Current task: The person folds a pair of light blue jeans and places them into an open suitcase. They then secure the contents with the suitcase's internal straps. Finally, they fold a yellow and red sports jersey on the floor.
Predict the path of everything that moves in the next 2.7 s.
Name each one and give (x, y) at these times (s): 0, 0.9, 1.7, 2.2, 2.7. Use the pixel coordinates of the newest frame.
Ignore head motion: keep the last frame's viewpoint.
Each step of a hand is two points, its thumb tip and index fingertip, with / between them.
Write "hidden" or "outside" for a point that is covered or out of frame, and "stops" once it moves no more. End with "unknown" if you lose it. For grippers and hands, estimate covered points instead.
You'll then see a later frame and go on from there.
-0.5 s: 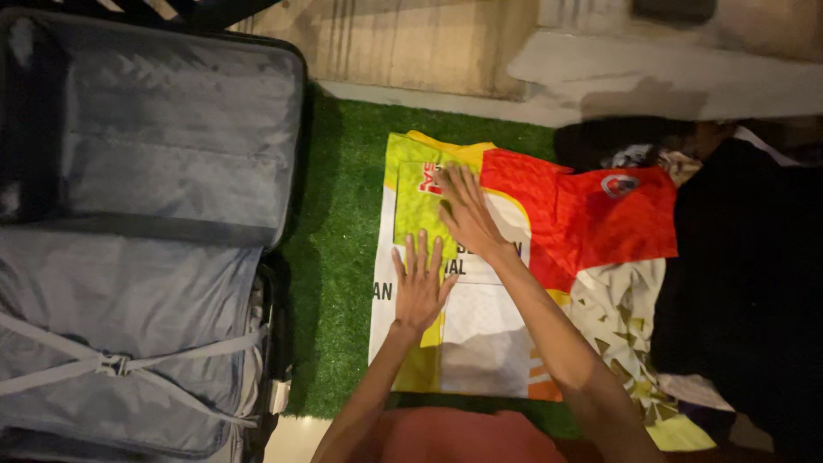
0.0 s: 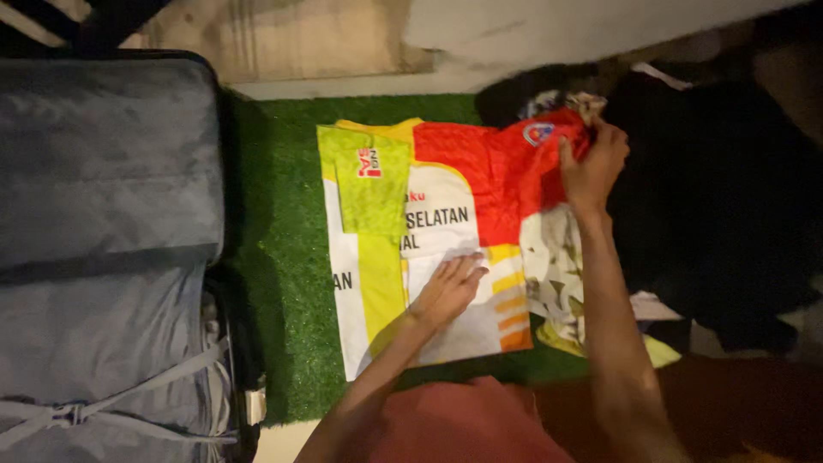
yellow, red and white sports jersey: (444, 231) (449, 231) (391, 243) stops
left hand: (473, 286)/(482, 271) (529, 312)/(536, 309) (413, 356)/(425, 340) (395, 313)/(384, 305) (408, 286)/(411, 287)
right hand: (566, 143)/(591, 122) (585, 126)/(599, 123) (340, 167)/(346, 140) (401, 333)/(421, 305) (419, 346)/(424, 316)

